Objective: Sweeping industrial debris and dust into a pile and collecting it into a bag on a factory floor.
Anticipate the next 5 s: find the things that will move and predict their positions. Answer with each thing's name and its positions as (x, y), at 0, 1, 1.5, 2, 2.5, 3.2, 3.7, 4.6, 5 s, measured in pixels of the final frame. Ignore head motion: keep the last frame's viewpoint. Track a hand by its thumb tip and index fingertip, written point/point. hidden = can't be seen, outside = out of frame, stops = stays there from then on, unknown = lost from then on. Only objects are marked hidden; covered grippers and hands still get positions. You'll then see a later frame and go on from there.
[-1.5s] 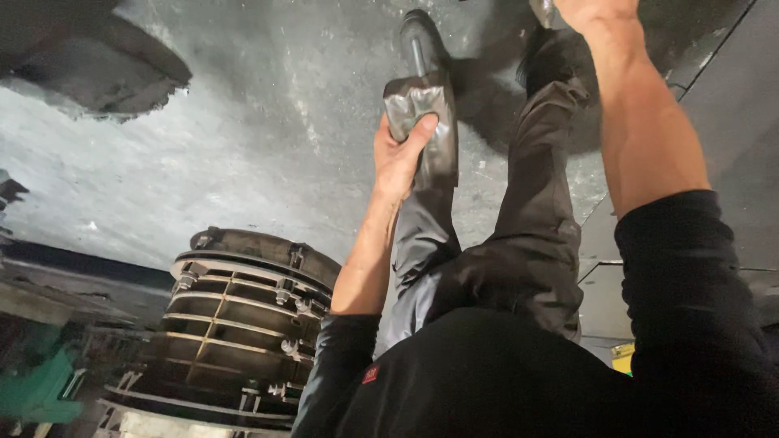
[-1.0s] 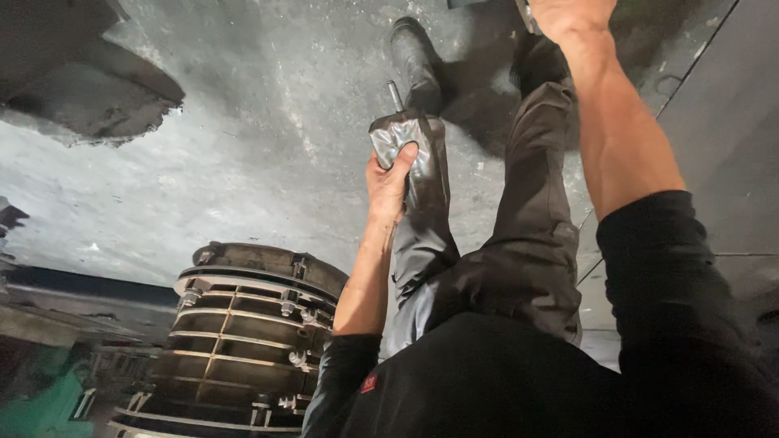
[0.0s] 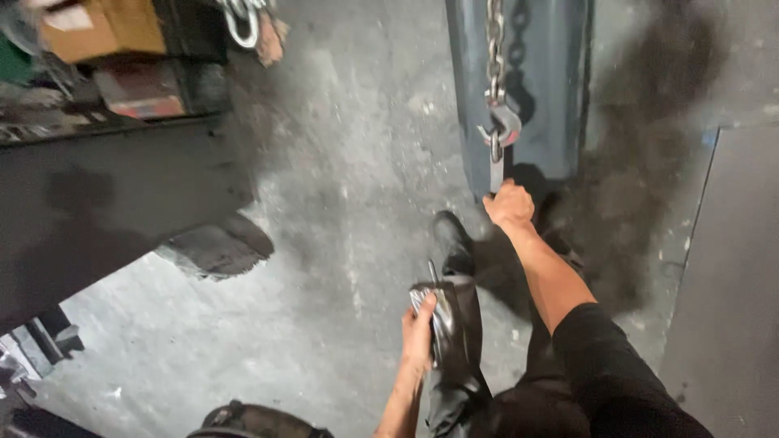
plastic-wrapped crane remote control: (436, 320) (499, 357) (549, 350) (551, 372) outside outside hidden hidden hidden
steel lifting clamp on chain hook: (497, 164) (643, 384) (643, 384) (643, 384) (643, 384) (643, 384) hidden hidden hidden
left hand: (429, 300)/(435, 303) (499, 326)/(503, 318) (567, 330)/(552, 304) (564, 344)/(556, 328) outside unknown
right hand: (485, 201)/(506, 195) (674, 300)/(683, 289) (674, 400)/(667, 396) (701, 408)/(696, 395) outside outside outside unknown

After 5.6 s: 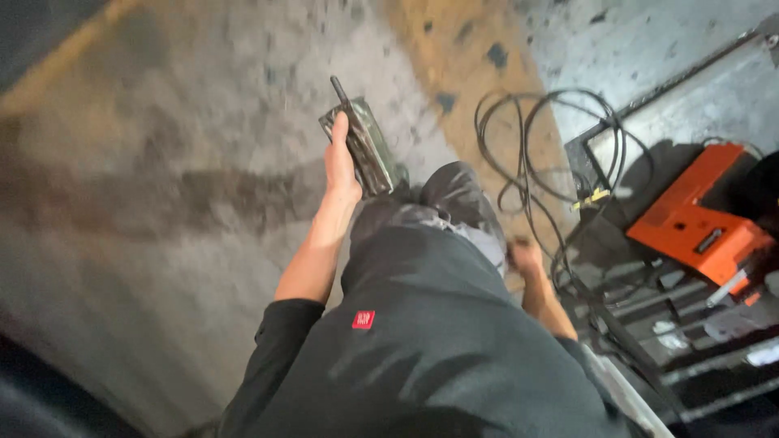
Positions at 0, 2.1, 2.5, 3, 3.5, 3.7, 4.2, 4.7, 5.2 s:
plastic-wrapped crane remote control: (364, 146) outside outside outside outside outside outside outside outside
left hand: (341, 117)/(364, 125) outside outside outside outside outside outside outside outside

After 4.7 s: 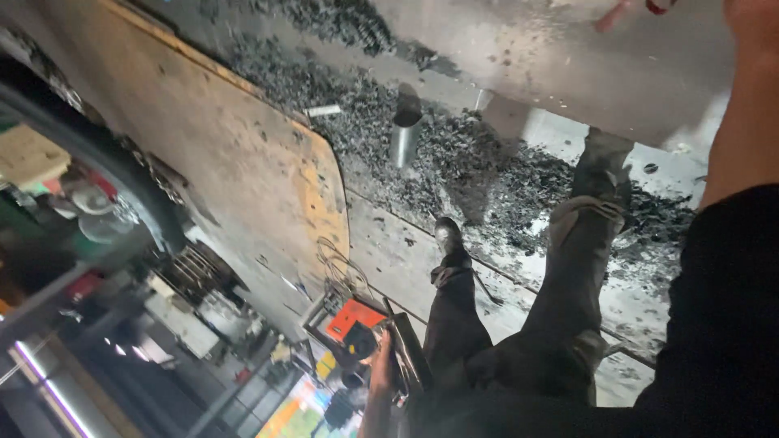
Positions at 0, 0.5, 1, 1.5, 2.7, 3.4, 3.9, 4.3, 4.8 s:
plastic-wrapped crane remote control: (404, 355) (413, 339) (367, 306) (342, 296) (352, 311) (327, 293) (265, 242) (195, 199) (53, 112)
straw broom with red and green handle: (450, 44) (430, 153) (361, 88) (269, 225) (300, 261) (261, 152) (151, 63) (129, 15) (123, 6)
left hand: (385, 333)/(401, 331) (394, 319)/(416, 322) (347, 297)/(370, 291) (324, 291)/(340, 285) (333, 307)/(353, 298) (310, 295)/(326, 280) (247, 244)/(266, 231) (179, 198)/(196, 190) (25, 108)/(51, 100)
right hand: (701, 18)/outside (523, 244)/(526, 211) (404, 178)/(410, 136) (336, 296)/(330, 239) (350, 328)/(363, 268) (269, 180)/(278, 152) (136, 109)/(148, 86) (132, 39)/(143, 25) (142, 25)/(159, 10)

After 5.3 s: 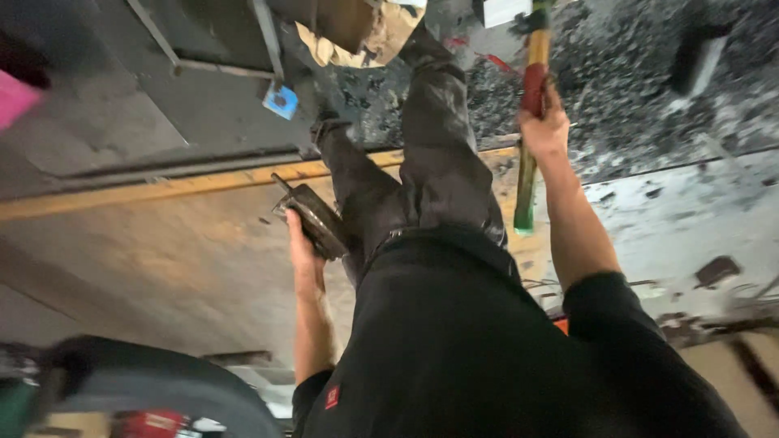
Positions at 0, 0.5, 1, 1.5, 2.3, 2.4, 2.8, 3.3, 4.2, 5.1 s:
plastic-wrapped crane remote control: (316, 221) (206, 234) (236, 218) (240, 200) (236, 207) (234, 199) (187, 181) (185, 180) (240, 178) (289, 112)
straw broom with red and green handle: (537, 55) (448, 122) (450, 111) (483, 190) (448, 157) (434, 154) (383, 165) (402, 201) (428, 215) (354, 228)
left hand: (287, 215)/(306, 205) (172, 222)/(196, 211) (211, 198)/(228, 191) (217, 176)/(237, 175) (215, 181)/(233, 180) (213, 176)/(231, 175) (165, 154)/(186, 153) (178, 149)/(189, 146) (245, 150)/(249, 149) (326, 93)/(317, 93)
right hand: (521, 107)/(541, 74) (440, 161)/(452, 142) (453, 129)/(461, 111) (482, 244)/(490, 208) (431, 186)/(436, 169) (418, 186)/(424, 169) (361, 195)/(374, 185) (384, 221)/(396, 212) (401, 240)/(417, 231) (329, 230)/(330, 226)

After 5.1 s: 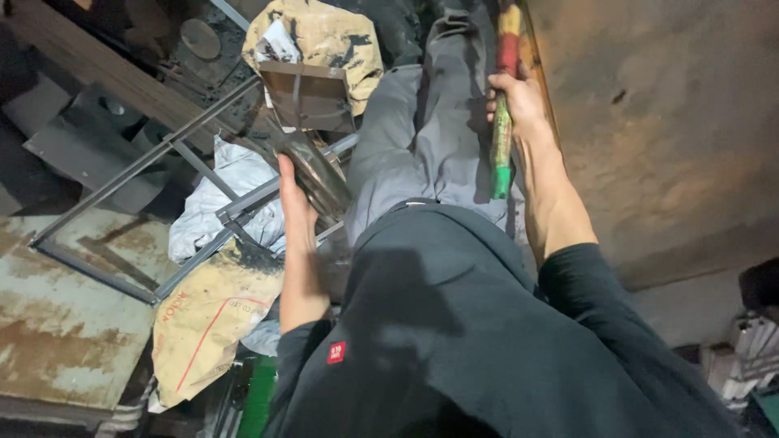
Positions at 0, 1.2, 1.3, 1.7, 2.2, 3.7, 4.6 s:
plastic-wrapped crane remote control: (315, 176) (309, 187) (308, 185) (315, 184) (320, 185) (361, 163) (367, 149)
straw broom with red and green handle: (509, 27) outside outside (450, 30) (456, 2) outside outside
left hand: (279, 160)/(301, 150) (275, 175)/(298, 167) (275, 172)/(299, 164) (282, 176)/(304, 164) (287, 176)/(310, 165) (323, 154)/(341, 144) (330, 135)/(354, 130)
right hand: (497, 81)/(504, 69) (391, 54)/(408, 8) (395, 69)/(411, 20) (442, 91)/(464, 54) (464, 101)/(482, 41) outside outside

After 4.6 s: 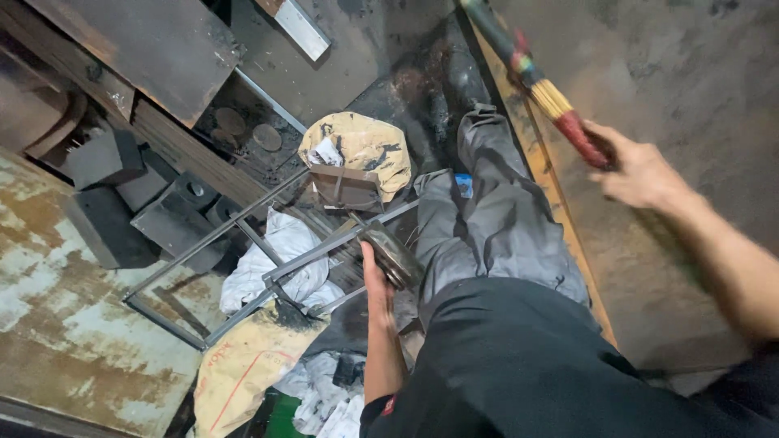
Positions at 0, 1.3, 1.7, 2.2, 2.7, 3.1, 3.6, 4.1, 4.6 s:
plastic-wrapped crane remote control: (392, 254) (413, 251) (431, 257) (455, 287) (426, 280) (388, 241) (301, 201) (296, 164) (286, 186)
straw broom with red and green handle: (545, 95) outside (494, 127) (481, 150) (486, 10) outside outside outside outside
left hand: (362, 244)/(382, 237) (382, 240)/(401, 234) (400, 256)/(420, 245) (425, 288)/(440, 274) (393, 279)/(410, 264) (356, 238)/(377, 229) (267, 193)/(289, 183) (257, 156)/(286, 149) (250, 179)/(278, 171)
right hand: (591, 169)/(588, 114) (559, 43)/(578, 3) (551, 177)/(540, 135) (530, 192)/(518, 156) (511, 58)/(503, 17) (437, 27)/outside outside outside outside

